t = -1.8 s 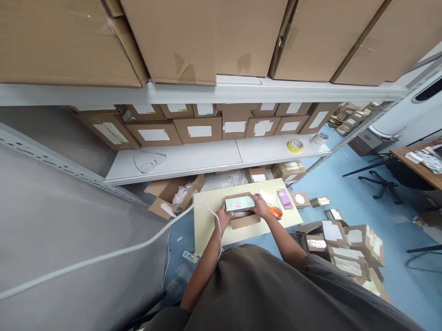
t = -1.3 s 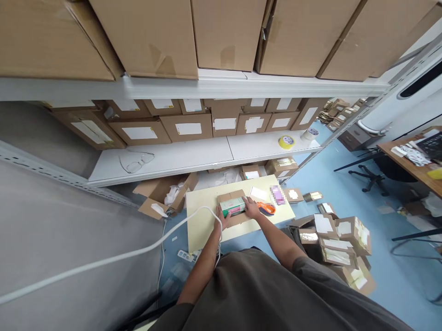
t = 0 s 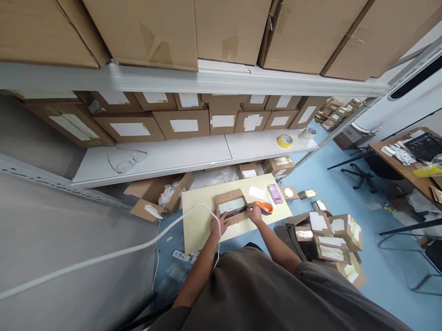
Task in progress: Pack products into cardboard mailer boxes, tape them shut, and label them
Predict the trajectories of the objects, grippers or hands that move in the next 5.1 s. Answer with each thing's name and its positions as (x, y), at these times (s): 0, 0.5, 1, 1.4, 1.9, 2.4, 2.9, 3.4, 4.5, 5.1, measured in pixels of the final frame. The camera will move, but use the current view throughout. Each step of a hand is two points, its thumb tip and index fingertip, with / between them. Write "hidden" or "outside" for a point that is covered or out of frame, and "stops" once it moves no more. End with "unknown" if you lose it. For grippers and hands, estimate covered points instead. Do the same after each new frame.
small cardboard mailer box: (233, 206) (233, 206) (229, 257) outside outside outside outside outside (232, 212) (229, 212)
green and white product pack: (232, 206) (234, 210) (231, 262) outside outside outside outside outside (231, 211) hidden
left hand: (229, 220)/(226, 213) (232, 223)/(232, 219) (236, 280)/(238, 272) outside outside outside outside outside unknown
right hand: (249, 209)/(245, 206) (250, 207)/(245, 204) (235, 248)/(228, 250) outside outside outside outside outside (245, 211)/(248, 203) (242, 209)/(240, 209)

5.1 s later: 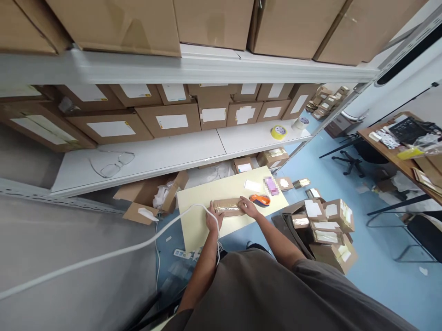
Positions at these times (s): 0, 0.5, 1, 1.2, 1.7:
orange and blue tape dispenser: (260, 200) (260, 200) (258, 199) (254, 194) (237, 204)
left hand: (223, 212)/(212, 202) (232, 213)/(223, 202) (234, 210)/(222, 201) (235, 209)/(223, 201) unknown
right hand: (240, 203)/(238, 204) (247, 203)/(244, 197) (262, 208)/(259, 201) (259, 201)/(256, 195) (239, 208)/(241, 205)

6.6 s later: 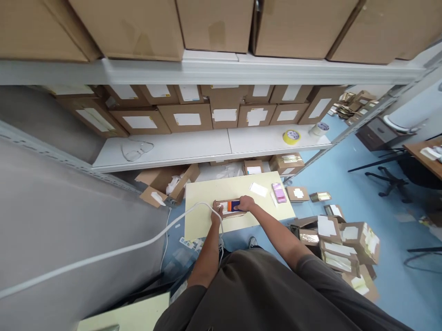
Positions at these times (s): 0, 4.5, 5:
orange and blue tape dispenser: (234, 206) hidden (256, 205)

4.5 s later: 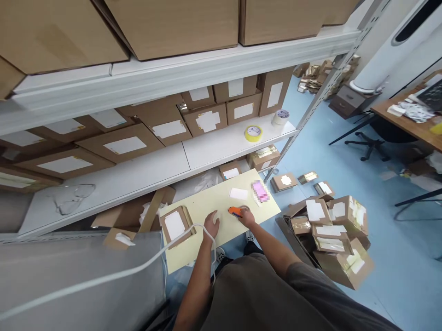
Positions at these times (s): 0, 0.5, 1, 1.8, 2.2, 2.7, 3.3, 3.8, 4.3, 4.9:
small cardboard mailer box: (176, 225) (175, 228) (201, 214) (205, 209) stops
white shipping label: (239, 194) (239, 194) (239, 194) (237, 194) (236, 191) (219, 196) (222, 199) (220, 199) (211, 197) (215, 193)
left hand: (219, 219)/(219, 211) (176, 237)/(171, 237) (201, 225)/(197, 221) (227, 200)/(228, 194) unknown

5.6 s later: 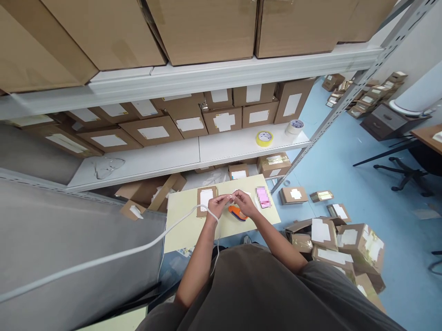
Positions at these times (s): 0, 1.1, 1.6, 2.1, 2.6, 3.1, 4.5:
white shipping label: (229, 200) (191, 181) (126, 215) (130, 217) (196, 200) (208, 204) (210, 204)
label backing paper: hidden (232, 189) (178, 197) (170, 201) (170, 201) (170, 201) hidden
left hand: (231, 196)/(229, 196) (180, 184)/(181, 187) (116, 221)/(124, 224) (136, 223)/(139, 224) (197, 209)/(196, 203) (205, 206)/(206, 210) (207, 206)/(203, 209)
right hand: (232, 197)/(232, 199) (231, 194)/(236, 197) (158, 196)/(166, 195) (143, 208)/(151, 213) (198, 207)/(202, 208) (211, 209)/(213, 211) (218, 210)/(218, 206)

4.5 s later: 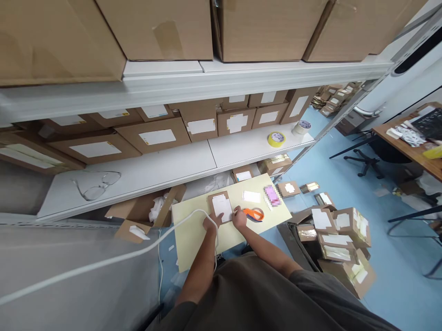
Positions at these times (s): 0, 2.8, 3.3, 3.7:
small cardboard mailer box: (220, 207) (335, 213) (391, 246) (352, 226)
left hand: (222, 212)/(217, 216) (327, 218)/(323, 209) (378, 243)/(373, 239) (348, 231)/(342, 222)
right hand: (235, 215)/(233, 210) (334, 227)/(335, 223) (390, 259)/(386, 256) unknown

